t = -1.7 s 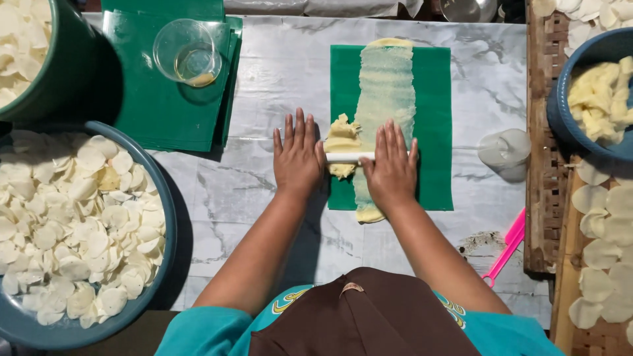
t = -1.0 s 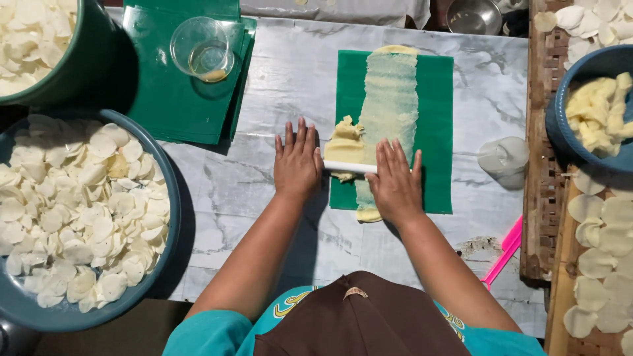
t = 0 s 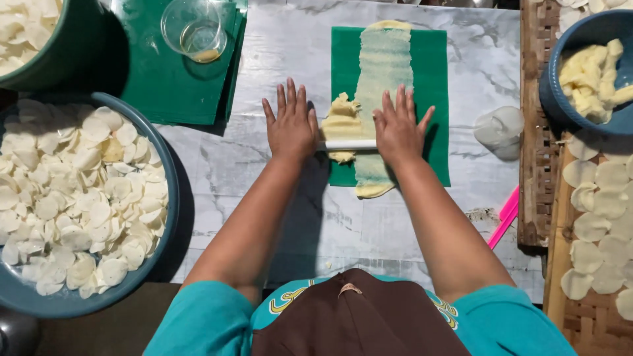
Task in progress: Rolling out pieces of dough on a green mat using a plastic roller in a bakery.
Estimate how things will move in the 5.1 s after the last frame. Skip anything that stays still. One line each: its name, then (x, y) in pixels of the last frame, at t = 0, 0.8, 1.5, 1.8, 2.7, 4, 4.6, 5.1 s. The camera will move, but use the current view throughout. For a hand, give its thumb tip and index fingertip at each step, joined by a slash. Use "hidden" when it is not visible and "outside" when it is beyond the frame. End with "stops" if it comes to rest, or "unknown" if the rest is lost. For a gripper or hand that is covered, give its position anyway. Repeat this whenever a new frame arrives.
white plastic roller: (349, 144) (347, 153) (347, 149) (349, 180) (348, 133) (351, 199) (345, 130) (341, 125)
left hand: (314, 112)/(302, 88) (331, 160)/(324, 136) (326, 134)/(317, 112) (310, 184)/(322, 169) (319, 108)/(311, 81) (305, 202)/(315, 190) (316, 102)/(304, 81) (315, 91)/(300, 65)
right hand: (375, 114)/(385, 94) (366, 162)/(367, 143) (362, 137)/(373, 112) (372, 192)/(371, 169) (371, 108)/(385, 83) (389, 209)/(383, 194) (366, 113)/(380, 88) (359, 106)/(376, 77)

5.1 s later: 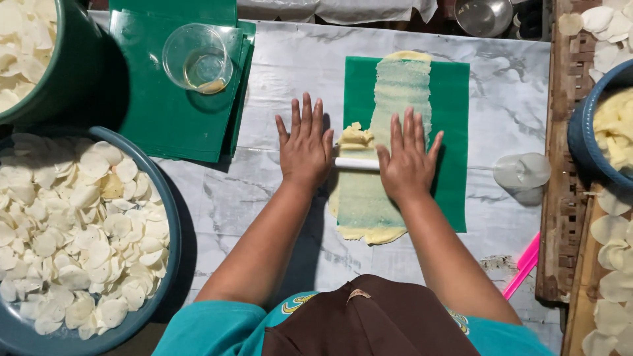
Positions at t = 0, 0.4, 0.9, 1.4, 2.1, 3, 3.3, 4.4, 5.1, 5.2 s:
white plastic roller: (357, 164) (359, 165) (354, 138) (360, 160) (362, 160) (368, 215) (374, 234) (377, 161) (373, 132) (370, 127)
left hand: (332, 131)/(318, 102) (332, 138)/(323, 108) (328, 112)/(317, 84) (328, 151)/(318, 122) (330, 127)/(313, 98) (333, 215)/(323, 186) (329, 250)/(334, 226) (356, 112)/(334, 89) (345, 139)/(349, 120) (344, 131)/(350, 118)
right hand: (377, 145)/(395, 116) (388, 178)/(383, 158) (374, 133)/(392, 104) (370, 179)/(393, 145) (403, 127)/(419, 100) (397, 219)/(407, 190) (414, 251)/(413, 225) (396, 122)/(419, 94) (398, 146)/(394, 125) (395, 141)/(390, 117)

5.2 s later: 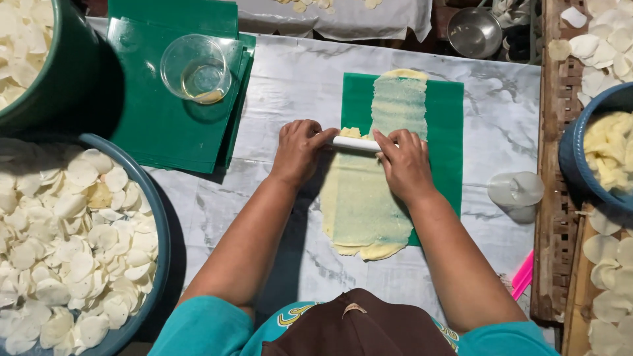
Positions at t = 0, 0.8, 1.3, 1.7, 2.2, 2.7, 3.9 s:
white plastic roller: (355, 143) (350, 148) (350, 133) (350, 142) (357, 126) (357, 113) (357, 83)
left hand: (330, 146)/(336, 134) (327, 146)/(321, 118) (332, 108)/(316, 82) (321, 138)/(325, 127) (331, 127)/(332, 104) (331, 103)/(321, 76) (330, 52)/(318, 29)
right hand: (378, 156)/(373, 134) (364, 160)/(384, 130) (364, 121)/(390, 89) (381, 153)/(376, 133) (373, 149)/(387, 117) (375, 114)/(391, 89) (379, 50)/(401, 27)

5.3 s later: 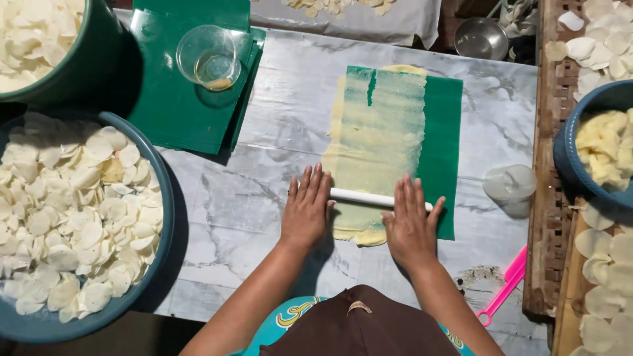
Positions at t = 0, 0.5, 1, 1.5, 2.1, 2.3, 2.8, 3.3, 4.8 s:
white plastic roller: (363, 198) (359, 153) (358, 142) (362, 111) (367, 93) (365, 91) (371, 66) (371, 47) (382, 47)
left hand: (334, 201)/(329, 173) (332, 108)/(320, 84) (329, 129)/(317, 102) (338, 59)/(322, 35) (340, 61)/(327, 33) (339, 55)/(323, 27) (342, 35)/(330, 5) (347, 28)/(334, 1) outside
right hand: (386, 213)/(398, 183) (379, 118)/(395, 93) (374, 145)/(396, 115) (384, 81)/(400, 56) (389, 67)/(407, 44) (385, 72)/(405, 42) (393, 37)/(413, 17) (391, 32)/(412, 11) (409, 6)/outside

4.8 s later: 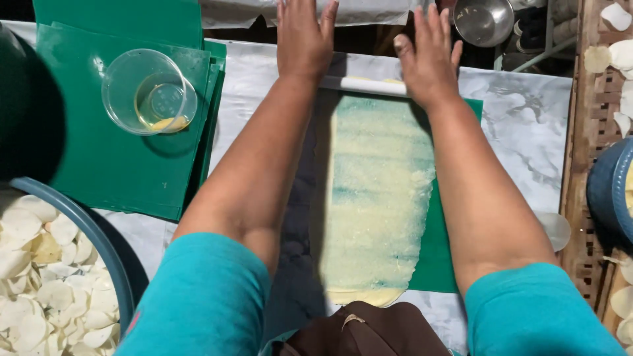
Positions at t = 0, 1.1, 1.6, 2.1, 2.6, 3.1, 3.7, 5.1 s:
white plastic roller: (366, 86) (357, 221) (352, 257) (355, 279) (360, 314) (370, 317) (361, 302) (365, 303)
left hand: (335, 6)/outside (330, 180)/(317, 155) (322, 255)/(308, 222) (331, 266)/(319, 233) (328, 314)/(327, 298) (330, 323)/(333, 305) (327, 313)/(323, 286) (330, 312)/(329, 287)
right hand: (399, 39)/(418, 11) (387, 184)/(399, 155) (379, 261)/(392, 231) (380, 271)/(393, 242) (391, 325)/(398, 306) (486, 268)/(525, 259) outside (614, 143)/(623, 146)

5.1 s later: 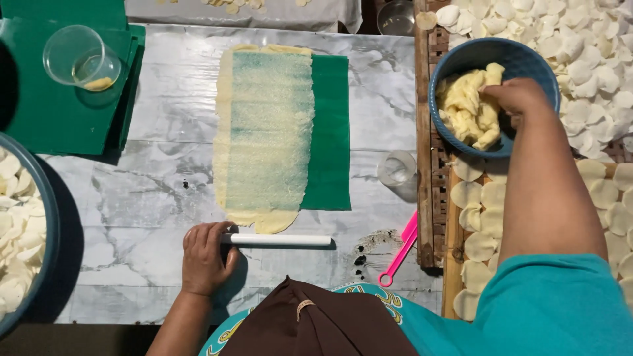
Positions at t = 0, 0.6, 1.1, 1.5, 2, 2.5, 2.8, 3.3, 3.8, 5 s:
white plastic roller: (267, 240) (264, 241) (267, 240) (266, 242) (261, 243) (265, 242) (291, 162) (312, 143) (304, 147) (306, 160)
long strip of yellow dough: hidden (554, 87) (409, 130) (327, 154) (318, 153) (310, 152) stops
left hand: (233, 249)/(228, 222) (231, 251)/(226, 224) (233, 250)/(228, 222) (234, 250)/(229, 225) (228, 251)/(222, 227) (226, 251)/(226, 220) (258, 167)/(267, 148) (281, 144)/(290, 124) (280, 137)/(280, 114) (279, 145)/(273, 119)
right hand: (485, 92)/(495, 96) (579, 88)/(589, 68) unknown

